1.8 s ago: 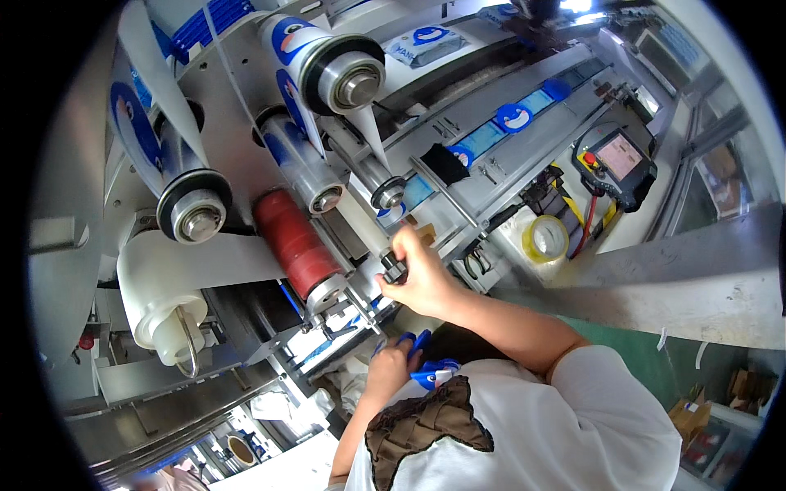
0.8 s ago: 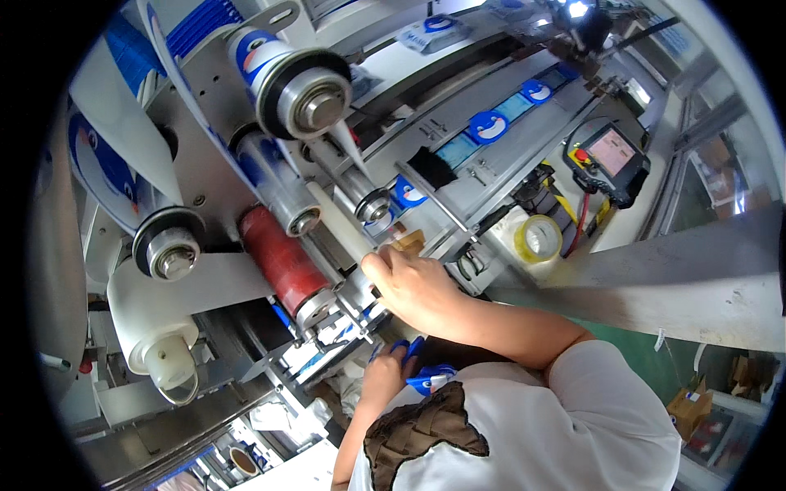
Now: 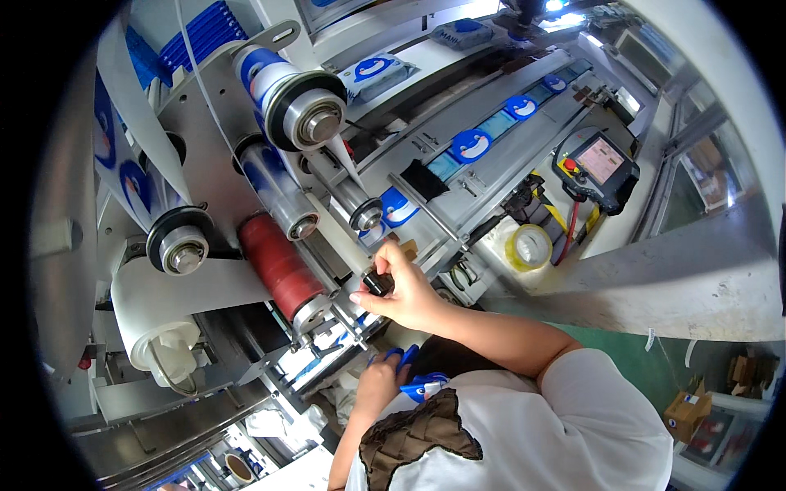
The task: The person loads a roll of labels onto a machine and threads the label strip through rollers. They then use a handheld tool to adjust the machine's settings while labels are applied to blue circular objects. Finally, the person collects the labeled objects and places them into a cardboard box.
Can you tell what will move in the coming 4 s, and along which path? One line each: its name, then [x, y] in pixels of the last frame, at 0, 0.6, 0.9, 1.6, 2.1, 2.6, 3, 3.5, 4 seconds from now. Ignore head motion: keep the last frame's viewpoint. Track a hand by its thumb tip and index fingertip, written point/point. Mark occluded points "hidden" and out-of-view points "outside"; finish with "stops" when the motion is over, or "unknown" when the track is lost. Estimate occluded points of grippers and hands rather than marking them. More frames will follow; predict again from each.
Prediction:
wet wipes pack with plain blue lid: [464, 33] [464, 33] [464, 33] [352, 88] [357, 89] [362, 70] [466, 215] outside outside
wet wipes pack with plain blue lid: hidden hidden hidden [437, 45] [416, 55] [410, 25] [624, 173] outside outside
plain blue plastic lid: [408, 356] [408, 357] [407, 359] hidden hidden hidden [377, 430] hidden hidden
blue lid with whale label: [393, 355] [393, 355] [395, 356] hidden hidden hidden [361, 439] hidden hidden
left hand: [405, 368]/[397, 362] [405, 369]/[396, 362] [407, 369]/[398, 363] [396, 356]/[377, 341] [389, 348]/[374, 341] [390, 384]/[381, 385] [379, 446]/[371, 449] outside outside
right hand: [357, 297]/[381, 272] [360, 294]/[384, 275] [396, 218]/[409, 206] [395, 87]/[392, 83] [397, 79]/[397, 79] [399, 42]/[399, 45] [559, 107]/[552, 92] outside outside

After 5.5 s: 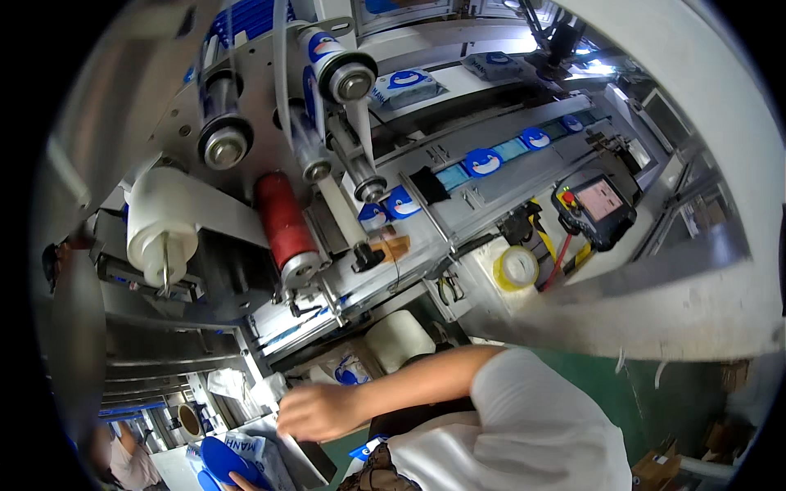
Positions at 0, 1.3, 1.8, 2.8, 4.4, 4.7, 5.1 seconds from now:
plain blue plastic lid: [225, 462] [270, 456] [273, 456] [273, 456] [394, 365] stops
left hand: [236, 471]/[224, 472] [285, 468]/[268, 466] [273, 466]/[264, 461] [273, 467]/[265, 462] [390, 377]/[380, 372] stops
right hand: [307, 440]/[290, 436] [372, 250]/[349, 273] [376, 250]/[349, 274] [369, 255]/[353, 265] [387, 247]/[369, 273] [387, 249]/[361, 270] [381, 249]/[372, 277]

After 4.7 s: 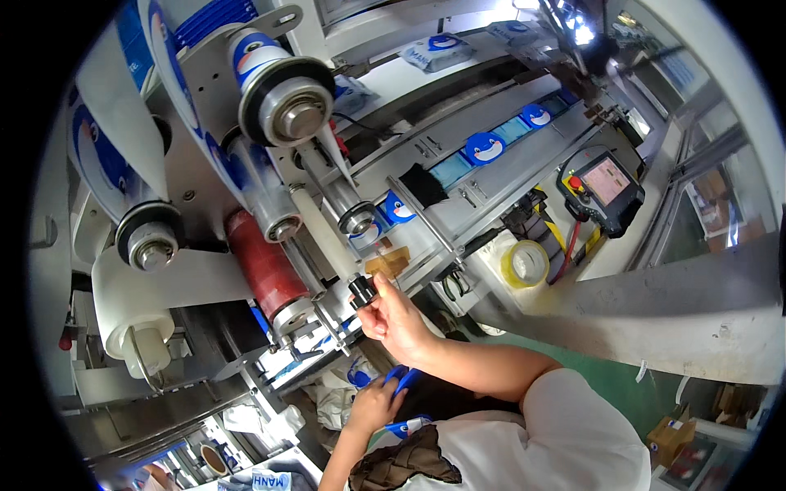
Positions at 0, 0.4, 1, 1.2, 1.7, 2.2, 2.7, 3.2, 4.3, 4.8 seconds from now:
plain blue plastic lid: [407, 379] [403, 382] [406, 386] [403, 386] [400, 385] [399, 389] [400, 391] [395, 400] [400, 385] [399, 386]

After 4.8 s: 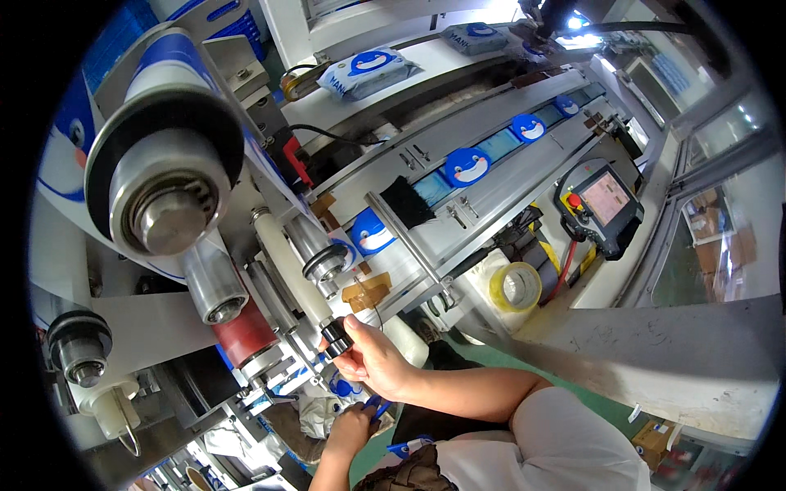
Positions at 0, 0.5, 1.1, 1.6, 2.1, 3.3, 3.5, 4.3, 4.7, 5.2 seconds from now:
plain blue plastic lid: [381, 409] [384, 408] [380, 409] [379, 408] [382, 409] [384, 410] [383, 411] [422, 427] outside outside
blue lid with whale label: [371, 403] [373, 403] [370, 404] [371, 404] [372, 404] [373, 403] [373, 404] [401, 448] outside outside
left hand: [378, 424]/[371, 414] [376, 424]/[373, 412] [376, 424]/[370, 413] [375, 425]/[368, 416] [375, 427]/[372, 412] [375, 424]/[374, 411] [376, 426]/[374, 412] [431, 461]/[412, 451] outside outside
right hand: [351, 317]/[322, 348] [357, 314]/[322, 345] [351, 319]/[321, 348] [351, 319]/[320, 347] [355, 315]/[324, 345] [356, 313]/[323, 342] [355, 315]/[323, 344] [429, 433]/[419, 413] outside/[385, 490] outside

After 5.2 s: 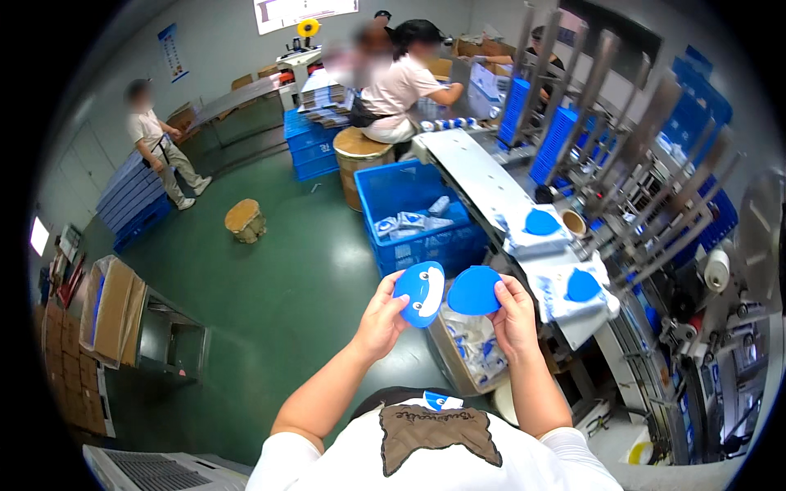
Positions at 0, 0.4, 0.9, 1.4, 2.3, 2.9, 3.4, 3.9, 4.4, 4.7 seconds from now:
plain blue plastic lid: [475, 291] [473, 175] [486, 186] stops
blue lid with whale label: [419, 295] [362, 231] [412, 159] [456, 137] [565, 61] [572, 118] hidden hidden hidden hidden
blue whale sticker: [441, 401] [441, 401] [441, 401] [441, 401] [439, 315] [432, 186] [428, 138] [441, 175] [454, 213] [465, 224]
left hand: [407, 295]/[412, 274] [360, 230]/[352, 222] [411, 158]/[420, 153] [451, 132]/[465, 146] [434, 192]/[440, 209] [437, 178]/[448, 192] [431, 130]/[437, 132] [445, 162]/[452, 171] [450, 204]/[461, 203] [461, 214]/[471, 213]
right hand: [500, 284]/[493, 278] [481, 169]/[484, 168] [467, 165]/[470, 158] [456, 137]/[456, 136] [568, 76]/[565, 62] [557, 123]/[572, 115] [427, 190]/[431, 182] [399, 217]/[399, 214] [484, 240]/[491, 235] [466, 232]/[485, 235]

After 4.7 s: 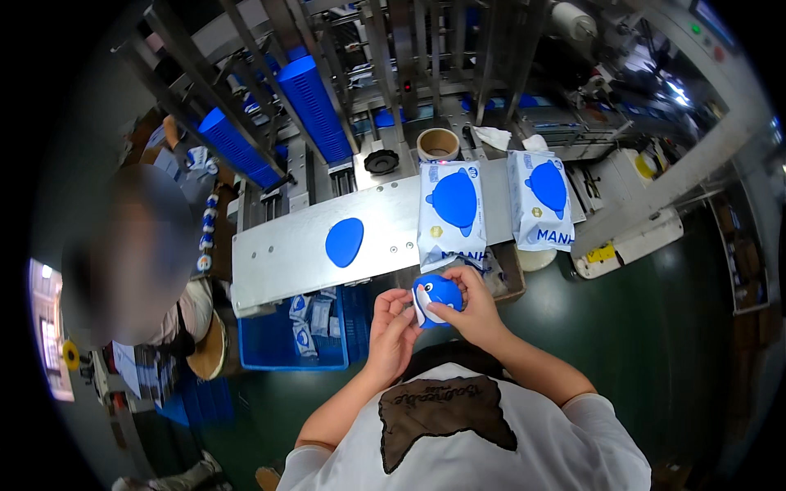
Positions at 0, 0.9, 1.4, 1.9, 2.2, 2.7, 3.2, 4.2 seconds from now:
plain blue plastic lid: [344, 242] [344, 242] [335, 239] [328, 275] [240, 245] [163, 35] [225, 111] hidden
blue whale sticker: [421, 307] [450, 326] [436, 305] hidden hidden hidden hidden hidden
blue whale sticker: [441, 296] [456, 311] [447, 300] hidden hidden hidden hidden hidden
left hand: [408, 311]/[402, 291] [375, 297]/[369, 282] [341, 257]/[323, 224] [335, 295]/[314, 250] [287, 294]/[267, 255] [263, 348]/[260, 345] [317, 381]/[311, 381] [463, 472]/[467, 477]
right hand: [432, 309]/[441, 281] [461, 327]/[453, 310] [447, 305]/[451, 296] [369, 314]/[353, 298] [269, 221]/[253, 218] [177, 38]/[169, 33] [223, 137]/[225, 126] outside

